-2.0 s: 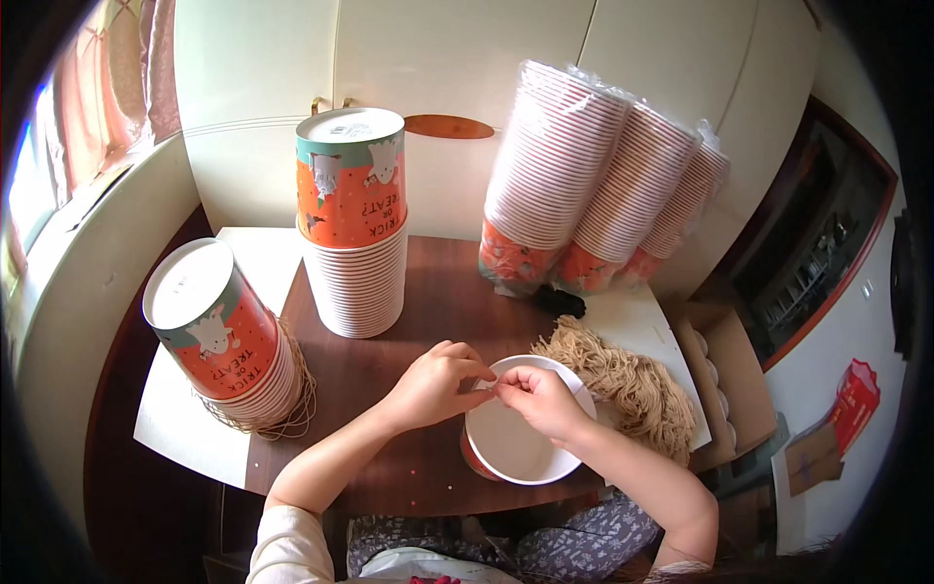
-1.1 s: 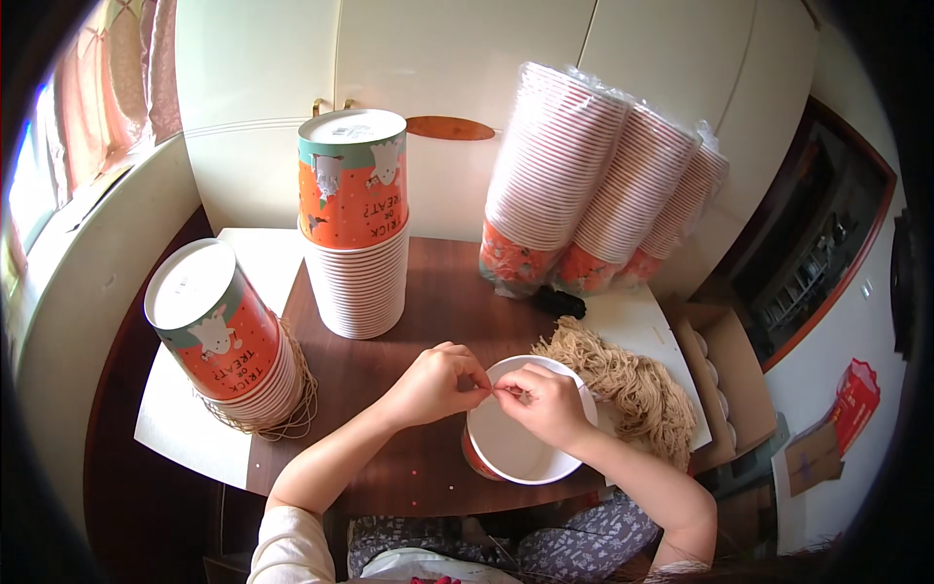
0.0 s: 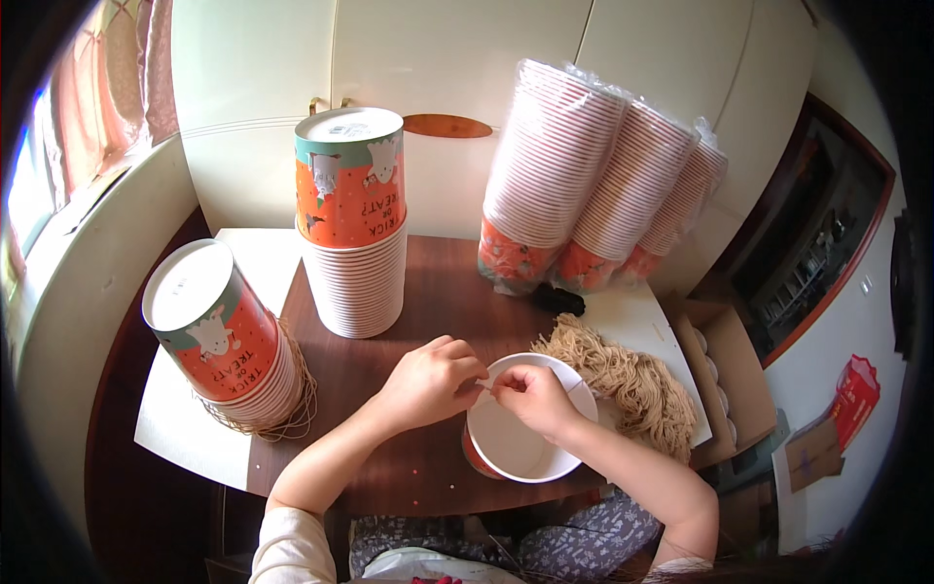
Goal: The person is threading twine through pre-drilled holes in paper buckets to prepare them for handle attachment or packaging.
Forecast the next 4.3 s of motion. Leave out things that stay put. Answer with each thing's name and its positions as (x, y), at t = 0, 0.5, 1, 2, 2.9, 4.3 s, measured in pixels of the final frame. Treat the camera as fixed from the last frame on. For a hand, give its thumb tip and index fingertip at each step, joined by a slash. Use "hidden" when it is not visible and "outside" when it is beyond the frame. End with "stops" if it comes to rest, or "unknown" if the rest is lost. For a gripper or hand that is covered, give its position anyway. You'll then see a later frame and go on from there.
left hand: (474, 387)/(480, 377) (467, 389)/(471, 381) (465, 392)/(473, 385) (470, 363)/(469, 364) (496, 388)/(496, 395) (474, 387)/(476, 385)
right hand: (492, 389)/(491, 390) (485, 395)/(479, 396) (484, 389)/(478, 392) (486, 388)/(486, 371) (520, 385)/(515, 351) (490, 379)/(492, 369)

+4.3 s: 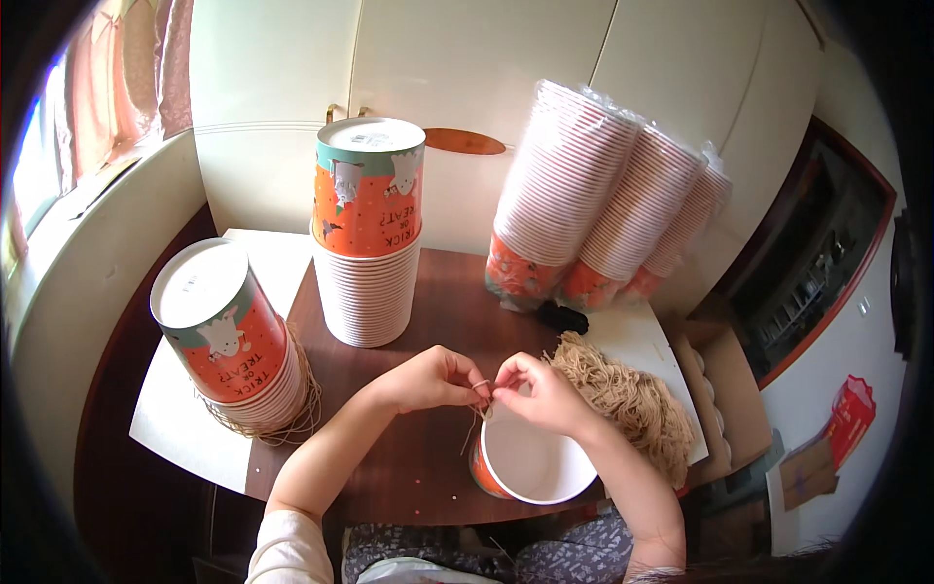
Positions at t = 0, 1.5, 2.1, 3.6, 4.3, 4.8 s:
strand of tan twine: (483, 403) (467, 412) (474, 406) (462, 422) (469, 415) (472, 411)
left hand: (481, 399)/(484, 397) (469, 405)/(478, 372) (478, 386)/(482, 387) (473, 409)/(467, 381) (472, 404)/(474, 381) (461, 408)/(464, 398)
right hand: (497, 392)/(499, 383) (479, 398)/(489, 375) (496, 406)/(505, 405) (476, 416)/(468, 369) (482, 402)/(484, 380) (485, 401)/(491, 382)

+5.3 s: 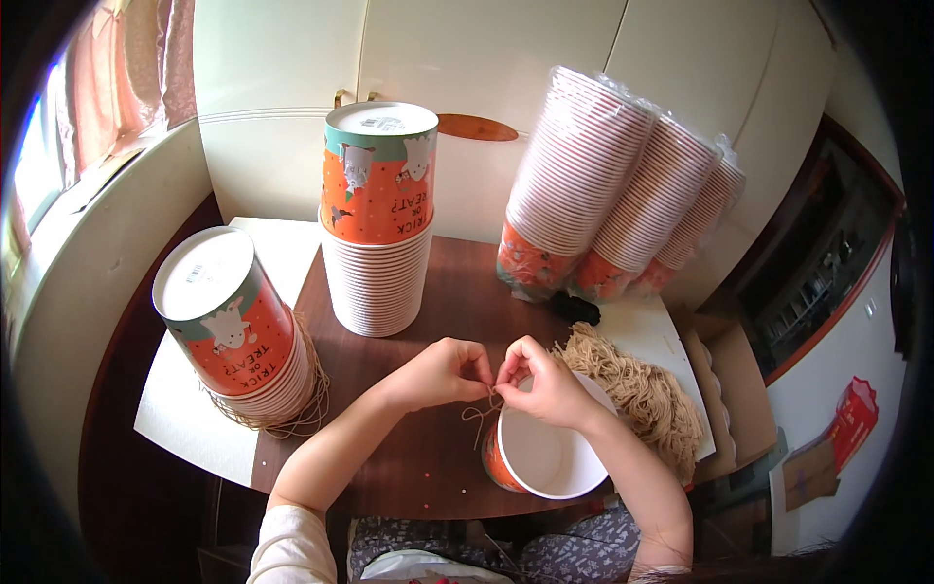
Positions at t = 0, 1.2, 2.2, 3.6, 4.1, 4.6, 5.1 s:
strand of tan twine: (486, 404) (483, 406) (486, 395) (486, 388) (489, 384) stops
left hand: (486, 393)/(481, 386) (486, 384)/(491, 360) (493, 373)/(491, 372) (489, 367)/(486, 363) (495, 395)/(495, 392) (498, 397)/(494, 400) (493, 406)/(487, 404)
right hand: (498, 389)/(508, 370) (504, 389)/(508, 383) (494, 397)/(496, 369) (489, 385)/(487, 387) (493, 378)/(487, 377) (498, 375)/(490, 373) (499, 373)/(491, 370)

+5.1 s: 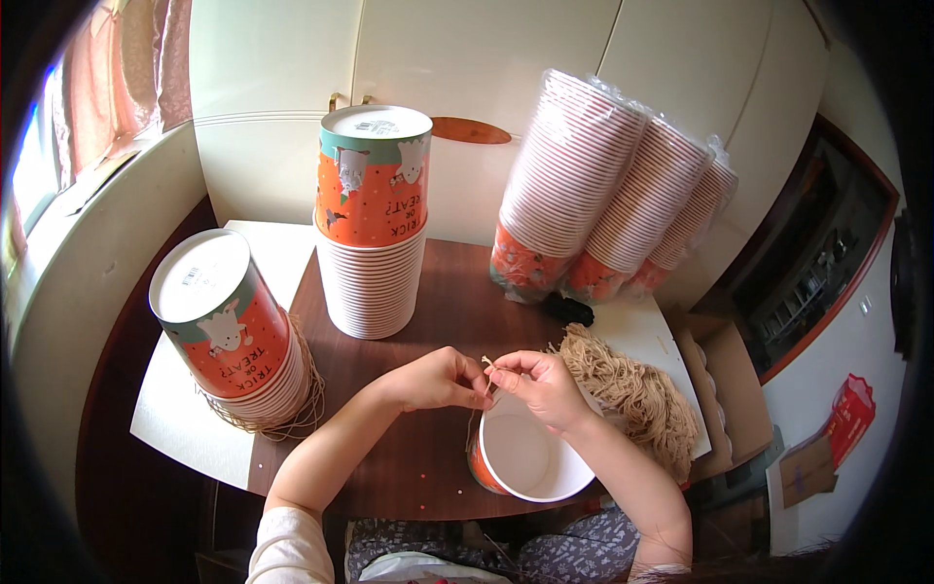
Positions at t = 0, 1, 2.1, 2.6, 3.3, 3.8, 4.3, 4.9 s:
orange paper bucket with white interior: (533, 442) (531, 442) (521, 433) (520, 431) (504, 424) (502, 418) (508, 423) (510, 425)
left hand: (488, 406)/(482, 405) (487, 373)/(486, 374) (485, 364)/(485, 368) (485, 366)/(486, 370) (482, 364)/(478, 369) (482, 359)/(484, 364) stops
right hand: (494, 373)/(486, 371) (496, 378)/(495, 375) (494, 380)/(490, 381) (493, 387)/(492, 392) (495, 378)/(488, 383) (482, 373)/(474, 372) (474, 384)/(470, 390) (476, 386)/(472, 386)

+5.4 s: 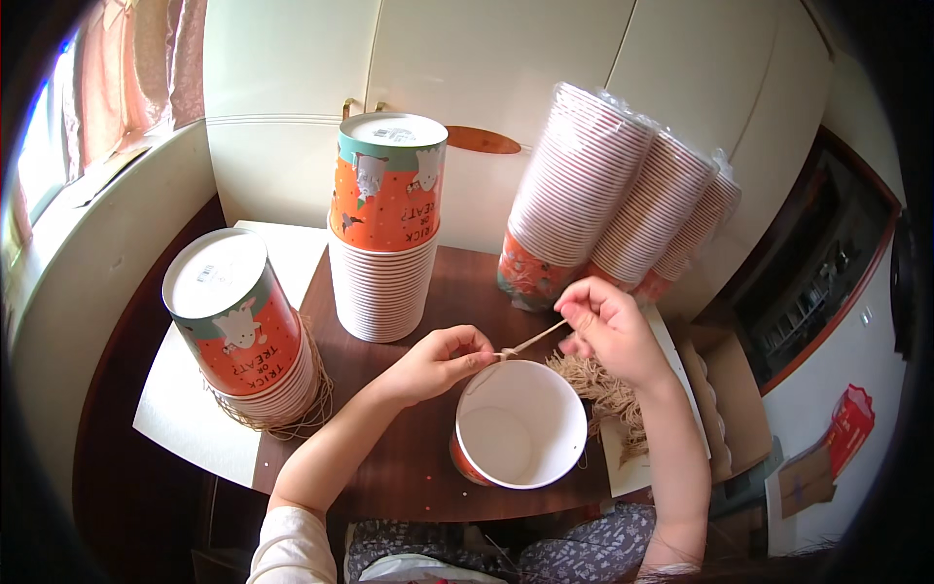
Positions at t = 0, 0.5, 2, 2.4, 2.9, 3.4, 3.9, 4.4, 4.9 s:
orange paper bucket with white interior: (518, 426) (522, 424) (525, 426) (515, 419) (509, 413) (505, 414) (495, 446) stops
strand of tan twine: (531, 342) (523, 320) (580, 323) (558, 364) (549, 382) (463, 362) (468, 382) (485, 373) (494, 374)
left hand: (490, 356)/(492, 360) (509, 355)/(510, 337) (469, 376)/(468, 371) (466, 363)/(463, 361) (460, 354)/(455, 358) (454, 370)/(455, 365) (467, 395)/(456, 384) (476, 380)/(475, 371) (479, 384)/(482, 373)
right hand: (563, 307)/(558, 314) (530, 282)/(528, 286) (658, 255)/(648, 255) (645, 349)/(646, 346) (621, 394)/(630, 390) (476, 370)/(467, 349) (477, 384)/(472, 378) (495, 365)/(495, 363) (504, 369)/(503, 363)

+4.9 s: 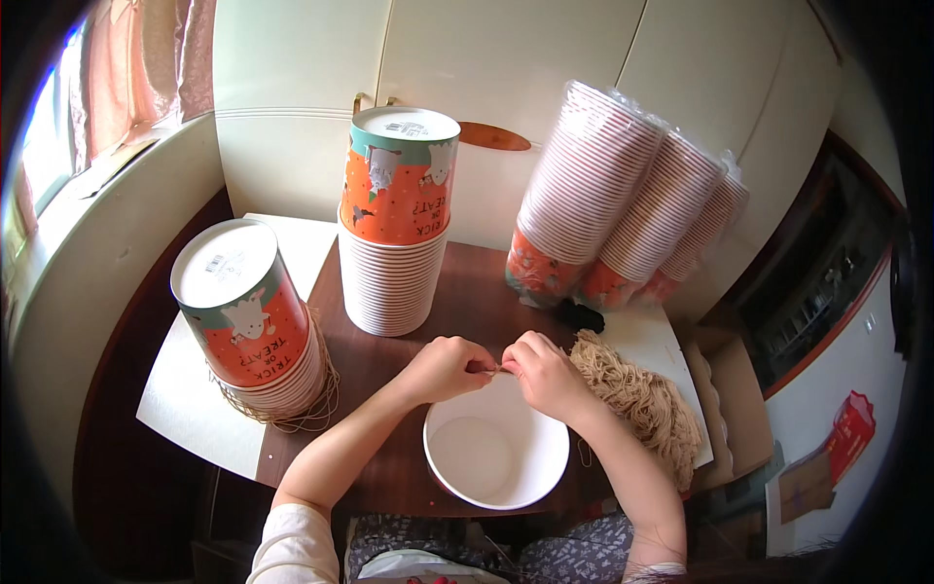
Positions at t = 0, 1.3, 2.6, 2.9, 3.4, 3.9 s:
orange paper bucket with white interior: (496, 439) (498, 445) (517, 430) (513, 413) stops
strand of tan twine: (499, 369) (495, 373) (515, 363) (534, 378) (585, 401) (575, 398)
left hand: (484, 379)/(488, 368) (490, 379)/(488, 374) (476, 374)/(482, 371) (468, 366)/(474, 354) (480, 355)/(478, 351) (458, 357)/(456, 357)
right hand: (510, 365)/(509, 358) (501, 367)/(509, 364) (533, 358)/(533, 345) (590, 403)/(590, 395) (642, 426)/(642, 426) (652, 424)/(649, 430)

